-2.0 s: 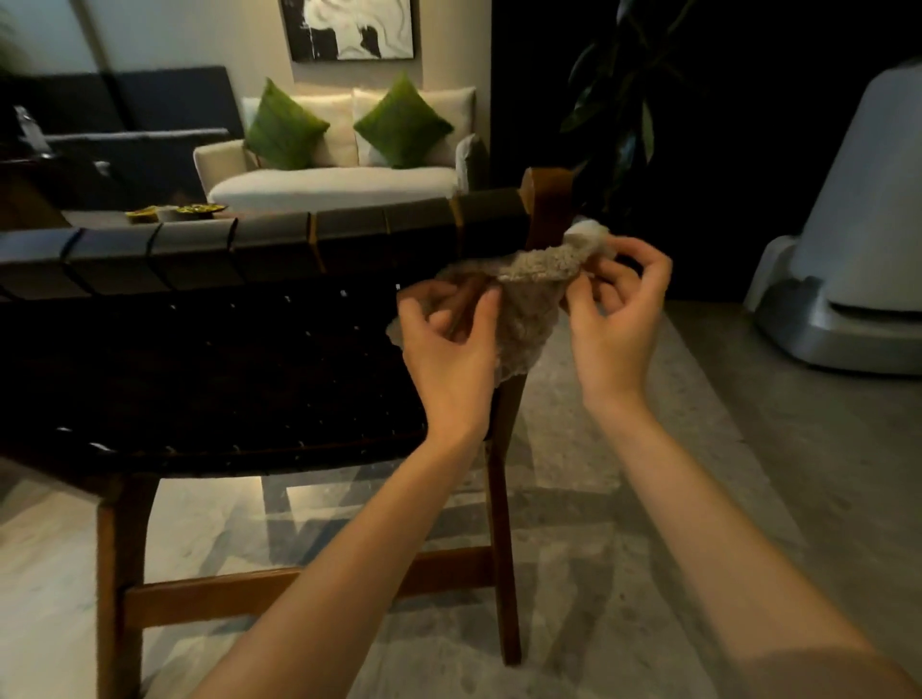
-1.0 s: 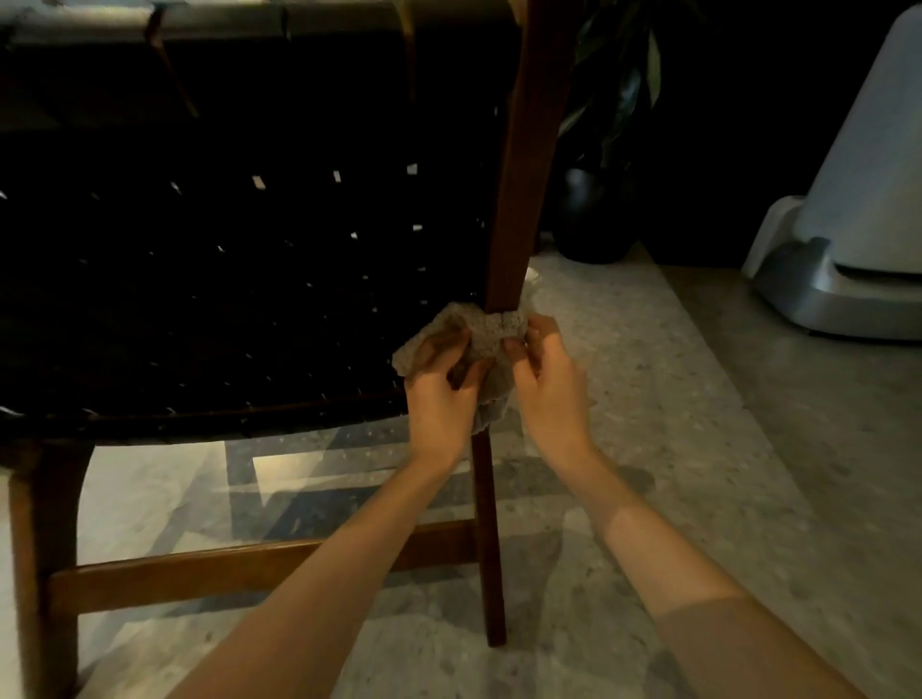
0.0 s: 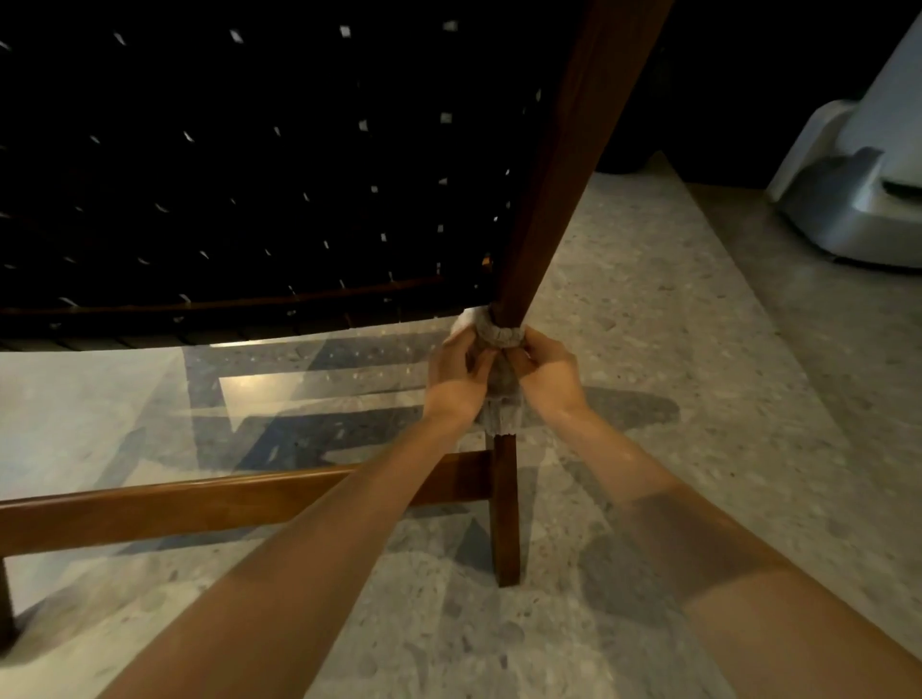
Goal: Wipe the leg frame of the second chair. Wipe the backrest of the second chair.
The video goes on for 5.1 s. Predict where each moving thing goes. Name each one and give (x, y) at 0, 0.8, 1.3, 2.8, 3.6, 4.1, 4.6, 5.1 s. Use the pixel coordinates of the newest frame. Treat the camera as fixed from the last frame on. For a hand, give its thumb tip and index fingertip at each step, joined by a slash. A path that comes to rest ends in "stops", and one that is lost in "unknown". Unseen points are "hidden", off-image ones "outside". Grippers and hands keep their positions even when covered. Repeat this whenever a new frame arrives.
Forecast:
beige fluffy cleaning cloth: (498, 360) (495, 444) (493, 525) (498, 487) (427, 287) (374, 340) (216, 399) outside
left hand: (487, 347)/(489, 332) (499, 441)/(495, 435) (500, 536)/(502, 516) (484, 478)/(465, 464) (398, 261)/(386, 265) (378, 313)/(361, 240) (176, 266)/(195, 287) (126, 117)/outside
right hand: (508, 340)/(497, 331) (518, 435)/(504, 427) (521, 525)/(506, 527) (513, 466)/(518, 447) (440, 309)/(457, 251) (416, 294)/(401, 274) (187, 415)/(305, 280) outside

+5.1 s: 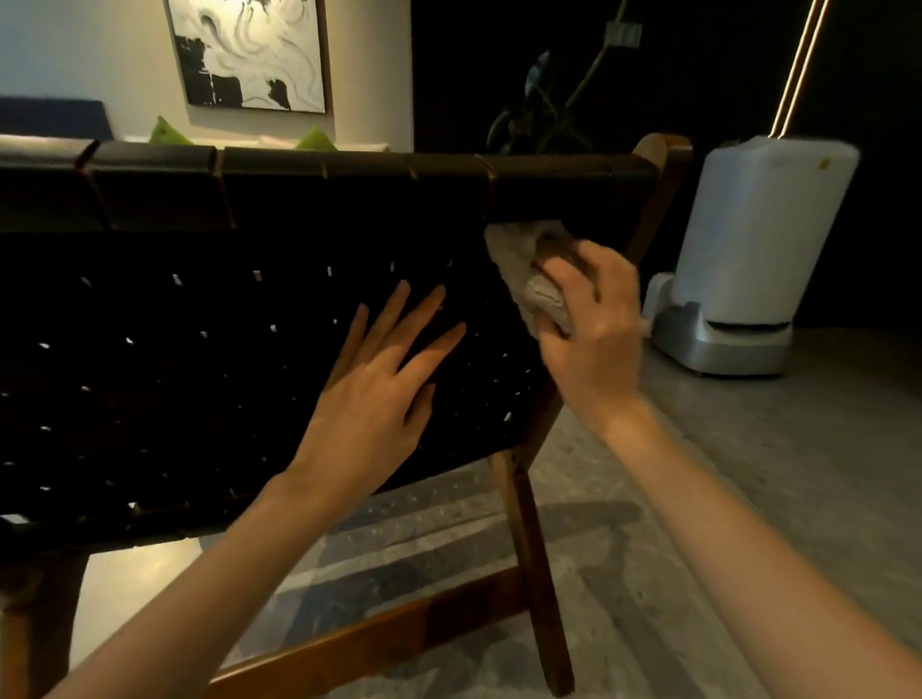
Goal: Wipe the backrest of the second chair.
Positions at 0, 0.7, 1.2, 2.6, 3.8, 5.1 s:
beige fluffy cleaning cloth: (540, 274) (550, 268) (490, 427) (432, 402) (370, 404) (291, 367)
left hand: (428, 388)/(457, 322) (390, 363)/(440, 312) (337, 426)/(390, 364) (292, 414)/(337, 347) (208, 453)/(231, 362) (103, 471)/(113, 373)
right hand: (542, 302)/(553, 258) (530, 272)/(511, 249) (492, 449)/(463, 425) (419, 436)/(399, 409) (354, 440)/(331, 407) (257, 399)/(215, 364)

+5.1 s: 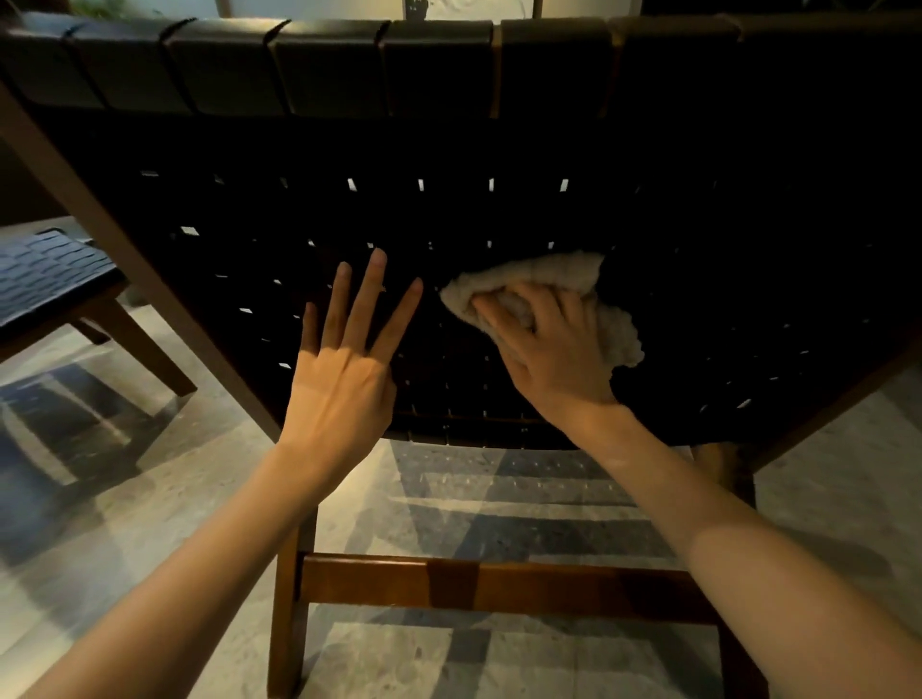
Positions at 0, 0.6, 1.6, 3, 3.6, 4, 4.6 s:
beige fluffy cleaning cloth: (545, 300) (512, 403) (466, 384) (423, 394) (294, 247) (246, 217) (363, 401)
left hand: (381, 366)/(406, 281) (365, 384)/(387, 290) (319, 378)/(319, 285) (230, 356)/(240, 271) (139, 358)/(88, 237) (137, 333)/(72, 219) (173, 377)/(121, 290)
right hand: (506, 327)/(478, 286) (502, 429)/(456, 393) (440, 400)/(414, 381) (392, 406)/(365, 392) (272, 287)/(210, 198) (149, 232)/(137, 160) (323, 400)/(294, 382)

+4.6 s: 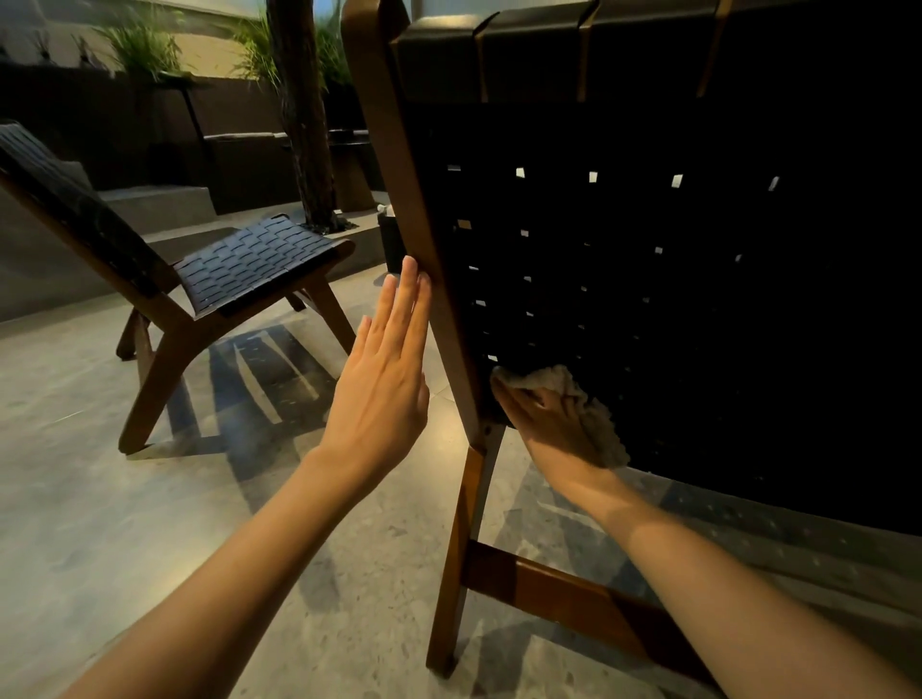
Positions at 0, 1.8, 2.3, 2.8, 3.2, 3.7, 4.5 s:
beige fluffy cleaning cloth: (565, 406) hidden outside outside outside outside outside

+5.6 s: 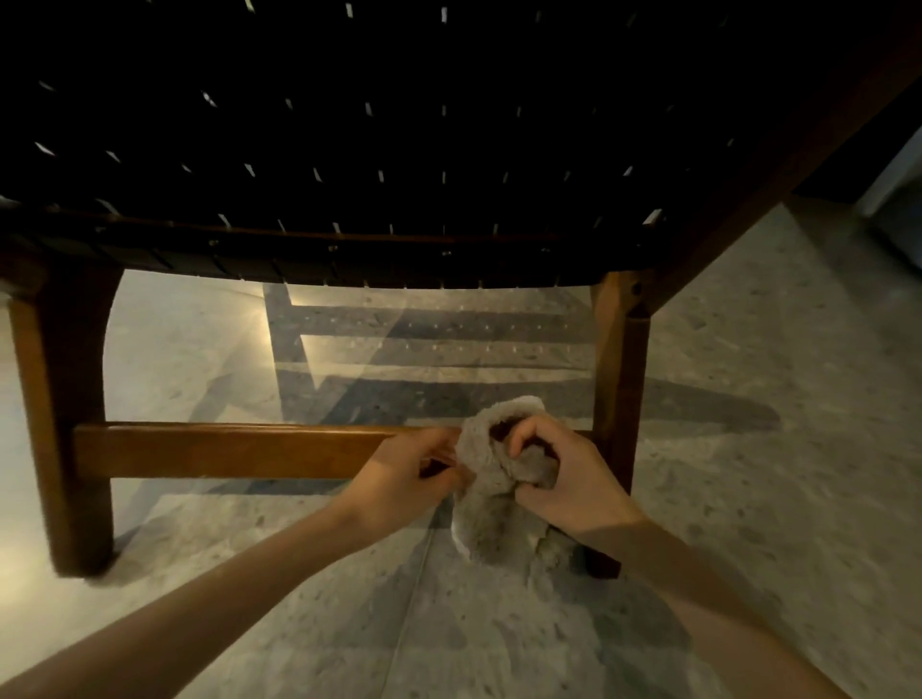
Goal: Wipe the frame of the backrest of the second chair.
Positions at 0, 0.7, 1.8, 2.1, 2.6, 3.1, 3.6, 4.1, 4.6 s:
beige fluffy cleaning cloth: (504, 483) (487, 428) (488, 464) (393, 461) (176, 458) (372, 465) (480, 460) (468, 452) (393, 456)
left hand: (468, 466)/(486, 440) (450, 417)/(446, 394) (475, 464)/(483, 407) (372, 466)/(380, 410) (159, 455)/(157, 416) (351, 476)/(359, 411) (475, 468)/(479, 416) (422, 438)/(390, 454) (359, 433)/(310, 447)
right hand: (506, 486)/(505, 454) (545, 388)/(546, 391) (508, 469)/(533, 422) (407, 469)/(444, 424) (182, 475)/(209, 408) (386, 470)/(405, 418) (503, 477)/(525, 407) (540, 438)/(582, 473) (449, 447)/(498, 459)

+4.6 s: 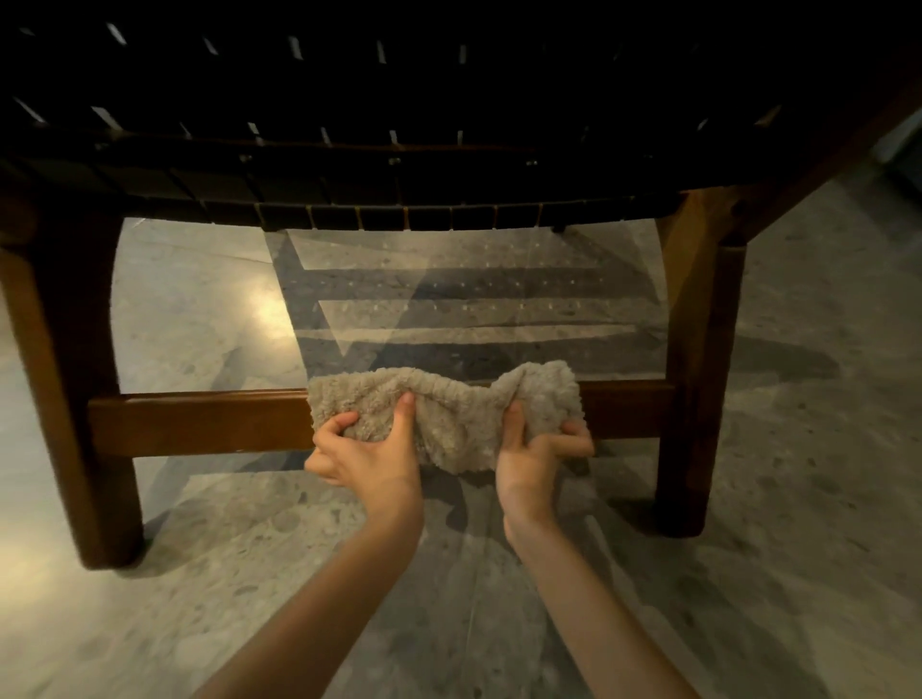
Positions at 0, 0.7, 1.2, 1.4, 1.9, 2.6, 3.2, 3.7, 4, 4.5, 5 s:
beige fluffy cleaning cloth: (449, 418) (281, 422) (572, 414) (575, 418) (429, 416) hidden hidden hidden outside outside outside
left hand: (410, 394)/(356, 412) (237, 401)/(168, 398) (524, 404)/(516, 363) (519, 387)/(516, 367) (347, 376)/(339, 370) unknown
right hand: (511, 405)/(565, 416) (351, 429)/(387, 420) (642, 417)/(667, 416) (639, 413)/(665, 405) (505, 375)/(499, 358) unknown

